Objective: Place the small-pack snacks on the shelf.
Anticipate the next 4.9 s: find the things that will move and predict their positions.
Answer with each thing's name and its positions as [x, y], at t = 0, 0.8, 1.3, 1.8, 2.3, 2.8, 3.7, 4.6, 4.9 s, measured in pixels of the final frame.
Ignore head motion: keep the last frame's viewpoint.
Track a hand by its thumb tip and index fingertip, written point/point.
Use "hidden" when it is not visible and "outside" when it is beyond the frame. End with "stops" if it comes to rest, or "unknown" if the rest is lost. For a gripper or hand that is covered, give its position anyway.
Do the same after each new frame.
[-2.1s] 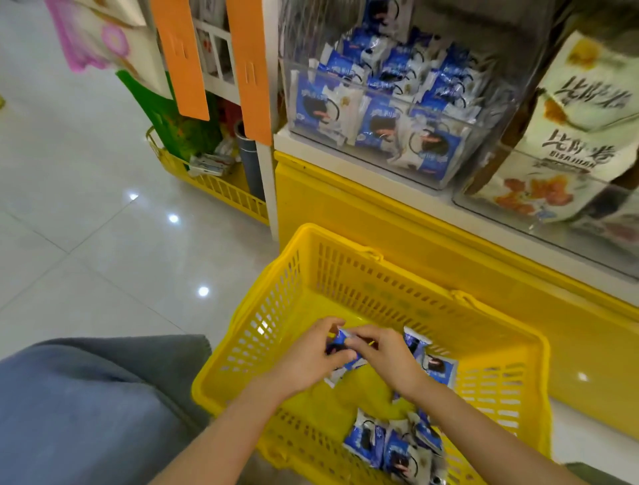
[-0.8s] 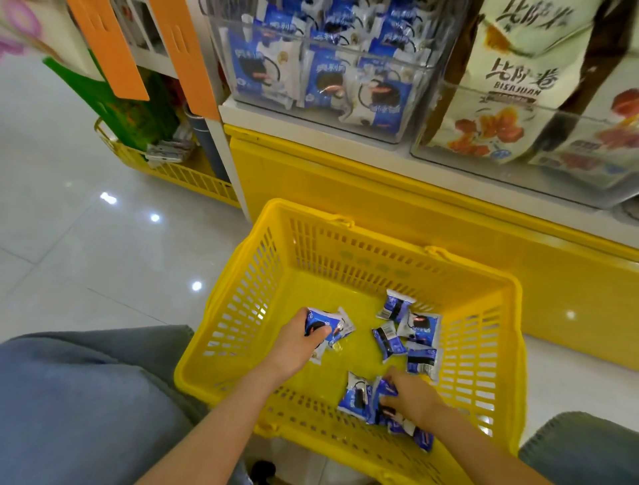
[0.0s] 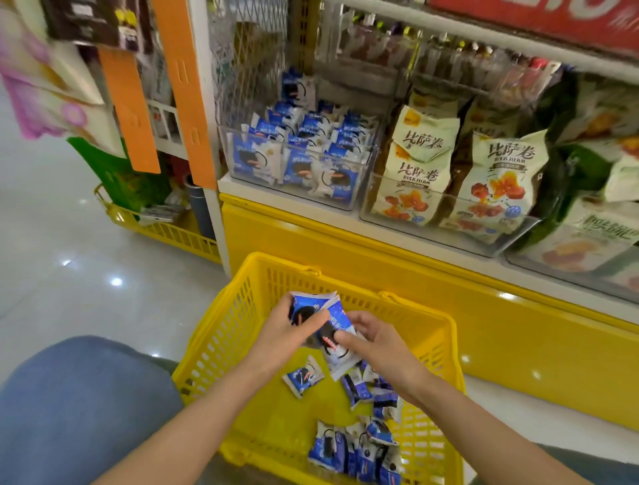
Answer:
blue and white snack packet: [308, 312] [243, 169] [227, 172] [241, 162] [269, 177] [320, 145] [287, 102] stops
blue and white snack packet: [340, 338] [307, 91] [284, 93] [268, 88] [266, 78] [266, 78] hidden hidden hidden
left hand: [326, 309]/[320, 299] [238, 155]/[229, 148] [215, 157]/[211, 154] [229, 150]/[221, 141] [254, 157]/[253, 155] [279, 144]/[274, 122] [256, 133]/[255, 143] [238, 277]/[236, 266] [225, 295]/[219, 300]
right hand: [332, 333]/[331, 321] [303, 83]/[322, 79] [281, 90]/[293, 84] [268, 74]/[279, 70] [262, 180]/[261, 174] [319, 149]/[325, 135] [280, 104]/[290, 88] [340, 302]/[339, 285] [355, 369]/[358, 348]

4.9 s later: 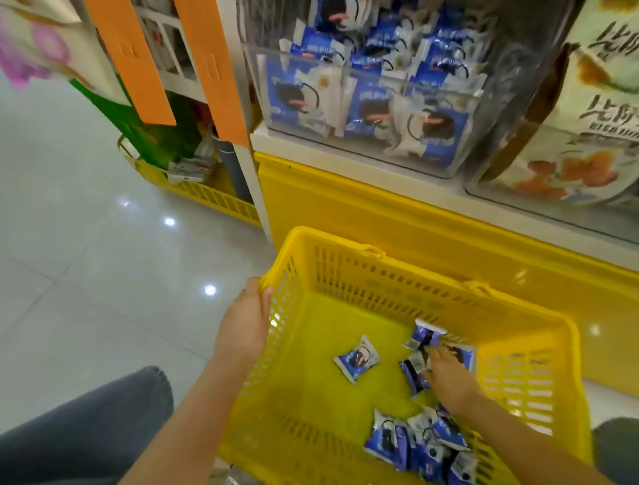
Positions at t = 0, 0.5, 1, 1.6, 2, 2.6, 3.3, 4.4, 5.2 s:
blue and white snack packet: [414, 373] [404, 370] [370, 350] [360, 366] [337, 355] [325, 364] [327, 294] [258, 9] [275, 11]
blue and white snack packet: [401, 445] [401, 445] [401, 445] [401, 445] [401, 448] [374, 416] [373, 339] outside outside
left hand: [269, 286]/[262, 288] [269, 284]/[262, 286] [266, 301]/[260, 282] [368, 369]/[366, 360] [346, 352]/[342, 348] [334, 361]/[328, 358] [360, 306]/[337, 284] [266, 27]/[271, 13] [282, 27]/[291, 7]
right hand: [421, 364]/[424, 338] [392, 378]/[413, 358] [372, 344]/[378, 335] [399, 338]/[383, 348] [386, 432]/[399, 432] [376, 400]/[380, 393] [367, 337]/[367, 324] outside outside

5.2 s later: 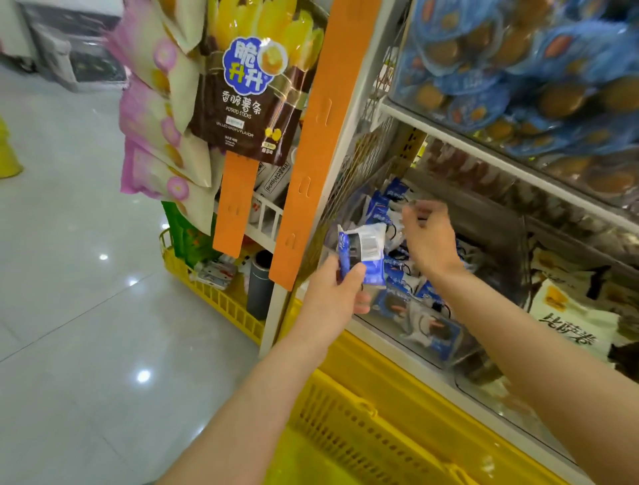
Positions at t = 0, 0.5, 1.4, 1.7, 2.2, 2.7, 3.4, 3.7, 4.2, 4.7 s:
blue and white snack packet: [361, 254] [399, 276] [401, 277] [422, 223] [383, 236] [368, 236] stops
left hand: [361, 259]/[370, 252] [372, 274]/[392, 291] [400, 279]/[384, 282] [379, 263]/[378, 251] [379, 268]/[371, 272] [376, 267]/[368, 269] [385, 419]/[383, 412] outside/[335, 476] outside outside
right hand: [403, 203]/[413, 204] [411, 289]/[415, 279] [407, 280]/[406, 257] [423, 217]/[432, 202] [374, 240]/[411, 220] [370, 232]/[394, 208] [427, 456]/[422, 443] outside outside outside

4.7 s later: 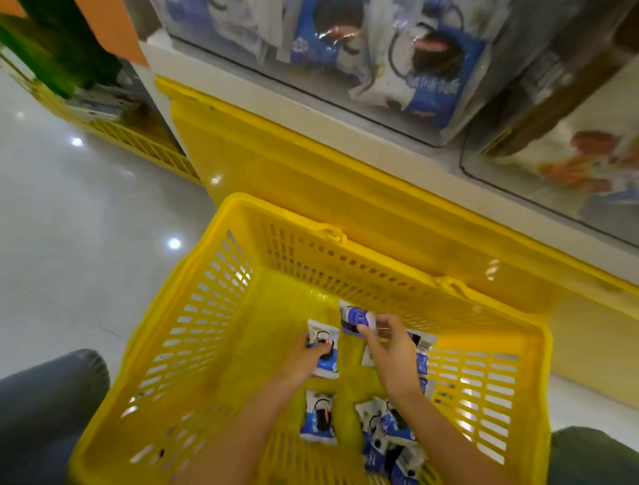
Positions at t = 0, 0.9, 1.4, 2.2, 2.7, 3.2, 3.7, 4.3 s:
blue and white snack packet: [323, 349] [311, 340] [314, 334] [88, 233] outside outside hidden hidden
blue and white snack packet: [356, 319] hidden hidden hidden hidden hidden hidden outside
blue and white snack packet: hidden [377, 352] [359, 336] [462, 49] outside outside hidden hidden
left hand: [329, 341]/[318, 333] [321, 329]/[307, 320] [326, 318]/[307, 311] [213, 151]/[142, 123] outside outside unknown
right hand: [359, 322]/[367, 320] [374, 362]/[378, 331] [349, 332]/[363, 313] [448, 59]/[505, 7] outside outside outside unknown

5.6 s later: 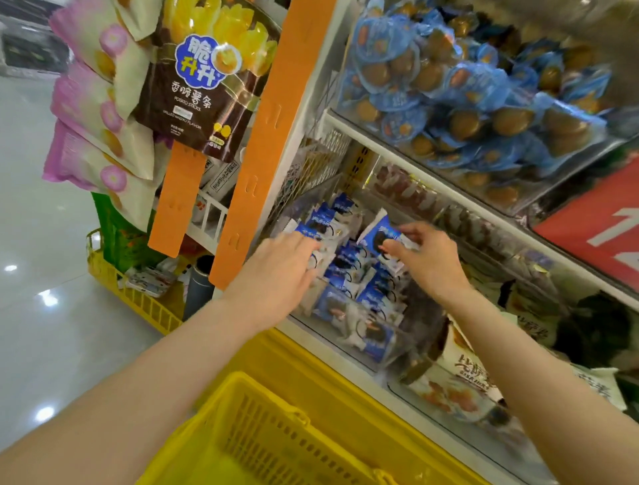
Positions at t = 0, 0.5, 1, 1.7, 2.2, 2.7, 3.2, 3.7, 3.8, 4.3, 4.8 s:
blue and white snack packet: [385, 241] [373, 229] [368, 225] [382, 234] [382, 234] [382, 234] [382, 234] [382, 234] [382, 234] [382, 234] hidden
blue and white snack packet: hidden hidden hidden hidden outside outside outside outside outside [336, 385] [297, 281]
blue and white snack packet: hidden hidden hidden hidden outside outside outside outside outside [372, 409] [382, 239]
left hand: [319, 262]/[323, 239] [309, 264]/[303, 271] [305, 266]/[301, 268] [330, 378]/[336, 356] outside outside outside [315, 483]/[307, 469] [325, 484]/[315, 458] [350, 397]/[337, 354] [299, 270]/[296, 260]
right hand: [381, 237]/[394, 225] [373, 227]/[382, 221] [363, 218]/[376, 211] [372, 430]/[373, 403] outside outside outside outside outside [360, 409]/[365, 397] [382, 235]/[388, 251]

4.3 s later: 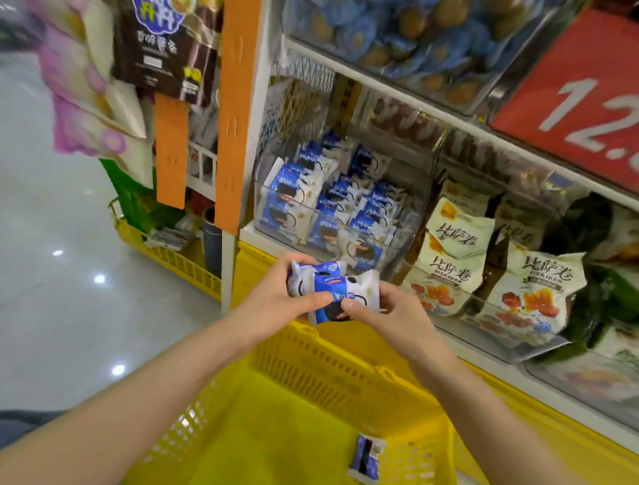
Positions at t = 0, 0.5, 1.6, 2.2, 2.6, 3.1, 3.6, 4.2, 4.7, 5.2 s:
blue and white snack packet: [312, 277] [277, 204] [290, 208] [308, 199] [326, 220] [370, 162] [358, 175] [358, 174] [358, 174] hidden
blue and white snack packet: [346, 296] [363, 163] [356, 162] [356, 162] [356, 162] hidden hidden hidden hidden hidden
left hand: [331, 292]/[318, 260] [280, 196]/[275, 186] [279, 186]/[287, 182] [320, 218]/[315, 198] [323, 230]/[332, 197] [305, 204]/[313, 204] [300, 196]/[310, 207] [302, 223]/[309, 191] [211, 360]/[207, 342] [209, 351]/[197, 361]
right hand: [339, 299]/[343, 291] [363, 161]/[372, 176] [313, 166]/[304, 179] [323, 214]/[331, 195] [324, 228]/[330, 205] [372, 160]/[407, 162] [359, 176]/[378, 181] [349, 271]/[356, 231] [356, 424]/[356, 411] [347, 458]/[367, 440]

